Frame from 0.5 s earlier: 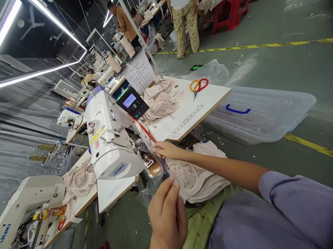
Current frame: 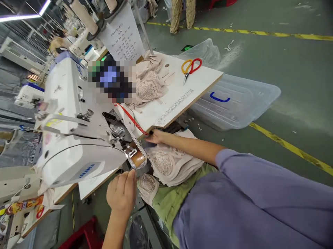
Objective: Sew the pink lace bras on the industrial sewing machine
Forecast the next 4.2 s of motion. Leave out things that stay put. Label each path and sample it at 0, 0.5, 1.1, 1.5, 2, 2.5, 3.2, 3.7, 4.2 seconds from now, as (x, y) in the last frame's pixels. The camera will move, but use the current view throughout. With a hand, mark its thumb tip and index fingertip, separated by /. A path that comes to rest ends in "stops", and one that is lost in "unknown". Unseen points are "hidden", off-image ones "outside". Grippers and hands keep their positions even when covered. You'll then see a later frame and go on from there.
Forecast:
red-handled scissors on a red ribbon: hidden (228, 114) (155, 169) (148, 168) (157, 161) (153, 153) (152, 161) (157, 171) (162, 159)
left hand: (131, 174)/(132, 172) (137, 168)/(134, 166) (133, 167)/(133, 166) (134, 169)/(135, 169) (127, 161)/(129, 171) (127, 159)/(130, 174) (141, 173)/(139, 165) (135, 165)/(138, 167) (137, 163)/(141, 171)

